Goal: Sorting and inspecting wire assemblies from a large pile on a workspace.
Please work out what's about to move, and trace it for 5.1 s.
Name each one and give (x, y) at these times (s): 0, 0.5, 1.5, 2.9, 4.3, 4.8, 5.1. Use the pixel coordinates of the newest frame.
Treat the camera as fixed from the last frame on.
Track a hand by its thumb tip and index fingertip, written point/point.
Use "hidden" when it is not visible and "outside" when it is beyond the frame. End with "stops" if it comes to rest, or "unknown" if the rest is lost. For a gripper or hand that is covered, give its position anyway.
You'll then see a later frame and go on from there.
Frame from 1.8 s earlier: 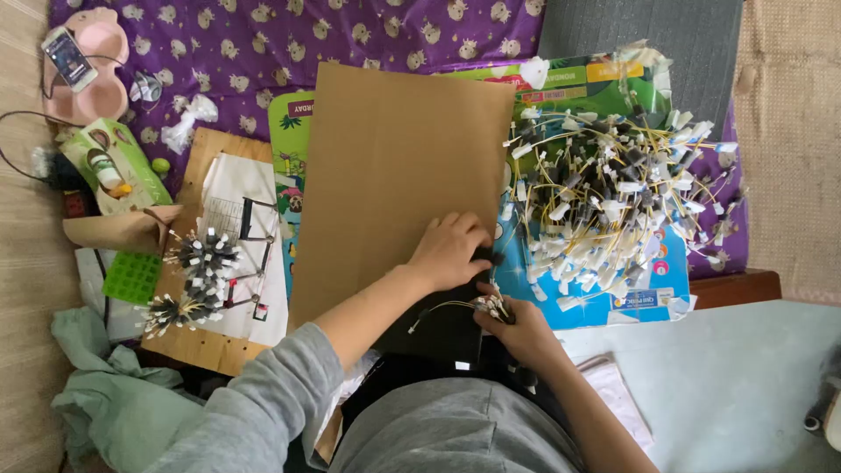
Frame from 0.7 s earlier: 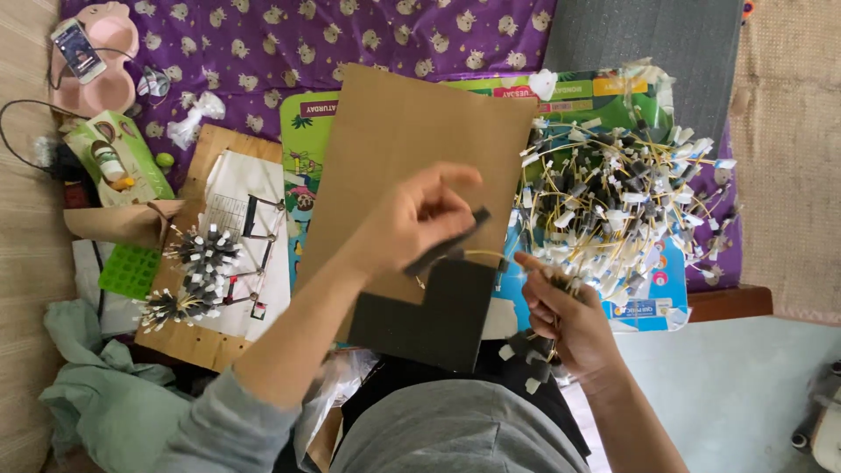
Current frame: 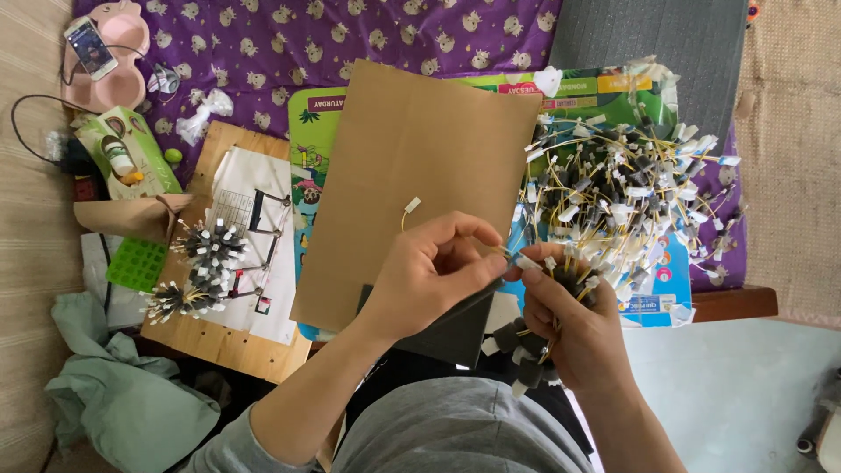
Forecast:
bundle of foam-wrapped wire assemblies: (545, 319) (555, 332) (556, 326) (568, 356) (567, 328) (565, 335) (559, 341)
yellow wire with white connectors: (499, 252) (493, 221) (489, 241) (465, 340) (481, 258) (467, 276) (441, 310)
dark gray foam strip: (478, 286) (477, 305) (497, 282) (491, 305) (520, 273) (513, 287) (514, 299)
left hand: (500, 261)/(498, 251) (513, 273)/(499, 251) (512, 263)/(489, 237) (476, 262)/(495, 235) (504, 311)/(466, 291) (498, 313)/(497, 239) (512, 326)/(498, 249)
right hand: (529, 272)/(526, 260) (549, 262)/(545, 250) (531, 272)/(531, 260) (526, 348)/(525, 326) (533, 313)/(552, 296) (529, 311)/(544, 306) (541, 303)/(545, 298)

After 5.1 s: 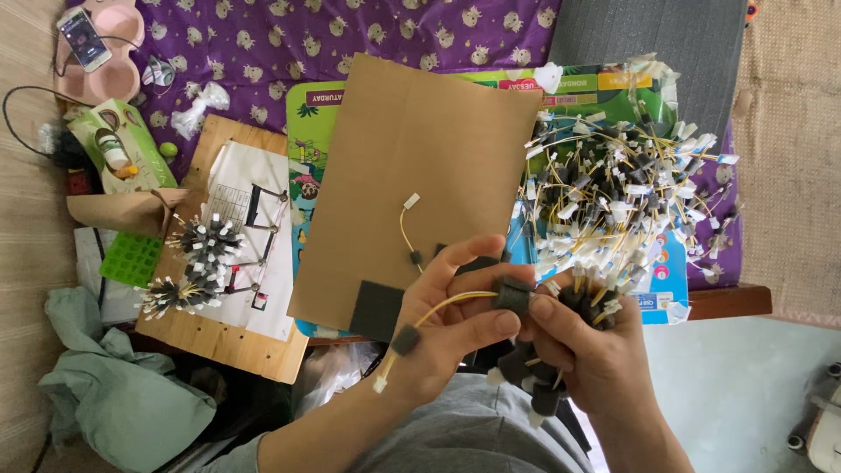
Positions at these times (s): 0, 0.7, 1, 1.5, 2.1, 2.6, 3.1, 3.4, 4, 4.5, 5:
bundle of foam-wrapped wire assemblies: (559, 339) (547, 333) (537, 333) (511, 309) (495, 318) (489, 318) (503, 317) (521, 313) (533, 313) (556, 315) (555, 337)
yellow wire with white connectors: (440, 307) (516, 340) hidden hidden hidden hidden hidden hidden hidden hidden hidden
yellow wire with white connectors: (406, 236) (406, 236) (406, 236) (424, 240) (446, 281) (443, 275) (441, 248) (457, 238) (473, 218) (477, 226) (451, 313)
dark gray foam strip: hidden hidden hidden hidden (377, 286) (372, 284) (436, 283) (470, 281) (483, 272) (493, 274) (492, 291)
left hand: (513, 325)/(499, 247) (534, 373)/(504, 378) (482, 342)/(476, 343) (423, 243)/(427, 235) (422, 322)/(422, 285) (382, 278)/(385, 282) (443, 294)/(432, 233) (479, 278)/(455, 249) (487, 274)/(457, 259) (474, 302)/(477, 291) (474, 260)/(486, 242)
right hand: (541, 301)/(545, 296) (511, 293)/(518, 268) (512, 289)/(515, 279) (490, 252)/(485, 236) (467, 297)/(472, 289) (469, 289)/(475, 286) (491, 266)/(479, 259) (494, 278)/(501, 276) (495, 291)/(516, 282) (544, 270)/(547, 263) (524, 306)/(533, 307)

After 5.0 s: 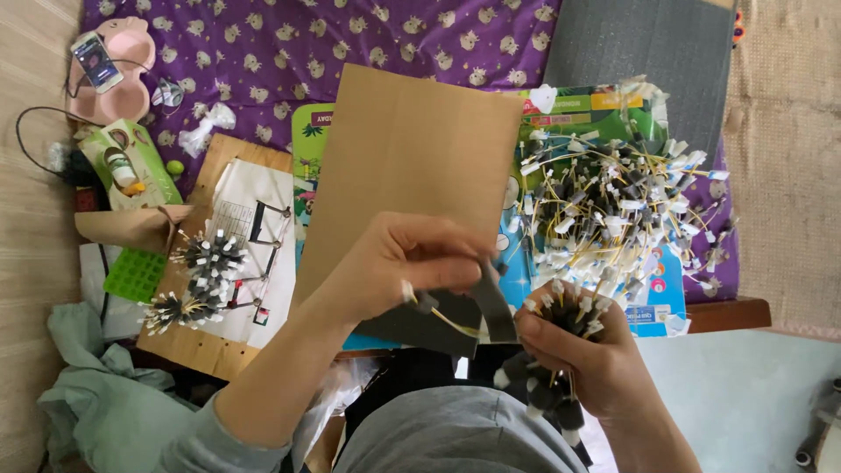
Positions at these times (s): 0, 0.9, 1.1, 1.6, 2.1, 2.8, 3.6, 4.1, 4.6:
bundle of foam-wrapped wire assemblies: (555, 349) (560, 336) (556, 336) (548, 341) (519, 340) (502, 356) (662, 259) (723, 251) (738, 226)
yellow wire with white connectors: (453, 325) (470, 235) (459, 241) (440, 283) (507, 349) hidden hidden hidden hidden
dark gray foam strip: (493, 305) (513, 275) (504, 282) (498, 296) hidden hidden hidden hidden hidden
dark gray foam strip: hidden hidden hidden hidden hidden hidden (402, 274) (441, 277) (435, 274)
left hand: (475, 274)/(487, 257) (512, 325)/(521, 265) (500, 311)/(513, 257) (507, 320)/(514, 282) (515, 379)/(467, 393) (417, 323)/(416, 308) (406, 264)/(410, 222) (446, 261)/(452, 254) (446, 252)/(450, 249)
right hand: (524, 319)/(534, 320) (536, 301)/(540, 297) (528, 303)/(532, 296) (525, 286)/(520, 301) (495, 301)/(499, 286) (473, 356)/(452, 319) (619, 234)/(613, 213) (688, 228)/(677, 207) (718, 188)/(714, 171)

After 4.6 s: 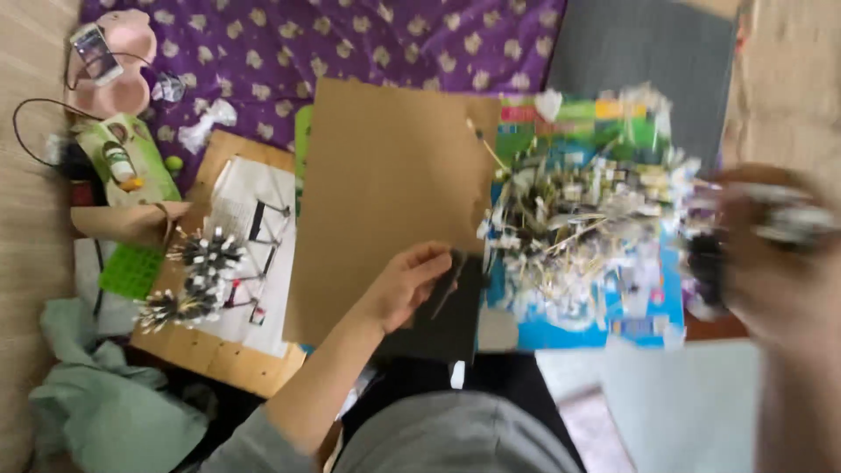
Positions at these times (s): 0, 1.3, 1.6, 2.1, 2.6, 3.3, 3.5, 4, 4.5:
bundle of foam-wrapped wire assemblies: (749, 243) (552, 318) (550, 317) (550, 322) (545, 323) (552, 327) (554, 328) stops
dark gray foam strip: (440, 282) (495, 279) (499, 287) (498, 283) (482, 303) (507, 275) (508, 277) (510, 279) (502, 290)
left hand: (452, 261)/(456, 257) (508, 273)/(506, 262) (509, 277)/(488, 227) (509, 273)/(479, 252) (495, 268)/(461, 276) (512, 279)/(486, 270) (516, 281)/(488, 272) (515, 285)/(488, 275) (514, 279)/(468, 286)
right hand: (729, 204)/(725, 187) (534, 279)/(544, 270) (528, 286)/(542, 279) (520, 291)/(536, 287) (517, 290)/(531, 290) (529, 288)/(550, 292) (529, 289)/(548, 293) (529, 291)/(547, 293) (519, 302)/(536, 301)

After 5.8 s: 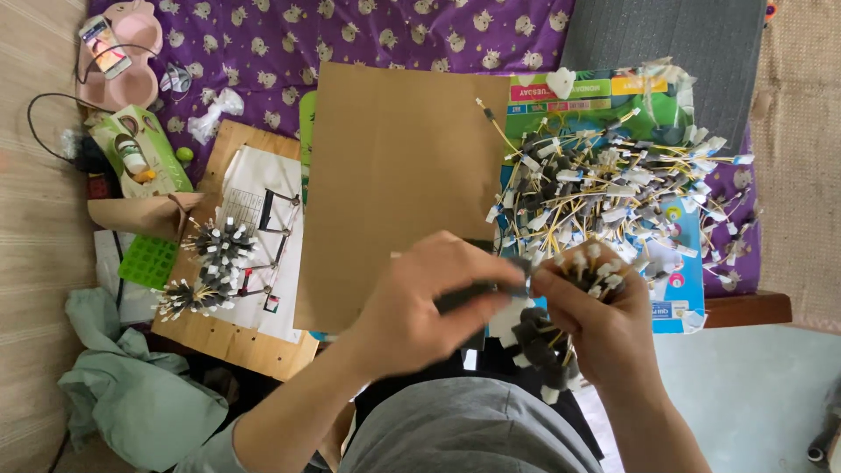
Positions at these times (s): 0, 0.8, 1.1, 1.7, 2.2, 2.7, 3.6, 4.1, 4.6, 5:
bundle of foam-wrapped wire assemblies: (562, 319) (554, 323) (551, 324) (549, 332) (537, 326) (501, 324) (666, 263) (723, 229) (584, 290) (542, 328)
yellow wire with white connectors: hidden (439, 261) (430, 271) (439, 283) (521, 320) hidden hidden hidden hidden hidden
yellow wire with white connectors: hidden hidden hidden hidden hidden hidden hidden hidden (502, 208) (471, 206)
dark gray foam strip: (476, 289) (505, 270) (499, 280) (511, 282) hidden hidden hidden hidden hidden hidden
dark gray foam strip: hidden hidden hidden hidden hidden hidden (323, 250) (423, 295) (426, 275) (489, 256)
left hand: (503, 294)/(516, 279) (495, 298)/(502, 229) (489, 270)/(500, 237) (513, 305)/(517, 251) (508, 345)/(500, 354) (406, 339)/(413, 313) (323, 253)/(322, 210) (432, 286)/(437, 280) (435, 269)/(437, 267) (493, 267)/(490, 272)
right hand: (539, 278)/(562, 279) (518, 292)/(532, 285) (510, 304)/(521, 297) (537, 275)/(535, 279) (531, 269)/(518, 248) (465, 328)/(448, 309) (621, 252)/(604, 254) (634, 216)/(642, 188) (553, 244)/(551, 238) (523, 267)/(507, 250)

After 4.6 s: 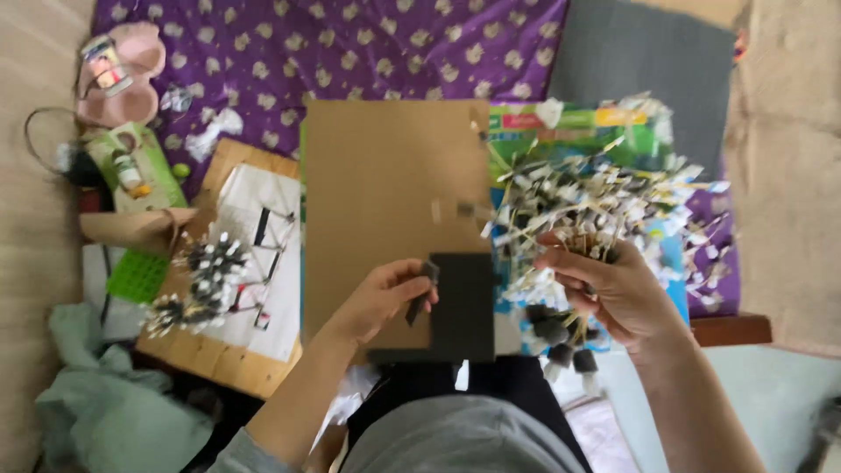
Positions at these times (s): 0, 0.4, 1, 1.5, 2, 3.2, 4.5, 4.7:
bundle of foam-wrapped wire assemblies: (576, 305) (536, 341) (536, 347) (535, 342) (541, 333) (542, 330) (531, 365) (527, 347)
yellow wire with white connectors: (497, 226) (467, 223) (465, 223) (461, 223) (468, 224) (457, 243) (429, 295) (459, 258)
dark gray foam strip: (422, 290) (485, 271) (491, 273) (492, 272) (493, 273) (501, 282) (497, 303) hidden
left hand: (430, 284)/(432, 283) (489, 282)/(487, 287) (500, 277)/(490, 288) (499, 273)/(487, 287) (492, 290)/(502, 269) (486, 312)/(504, 306) (504, 317)/(505, 287) (507, 326)/(501, 315)
right hand: (545, 261)/(543, 255) (517, 282)/(502, 266) (522, 279)/(503, 266) (521, 274)/(501, 265) (534, 285)/(527, 273) (538, 271)/(538, 284) (525, 286)/(521, 310) (519, 284)/(511, 292)

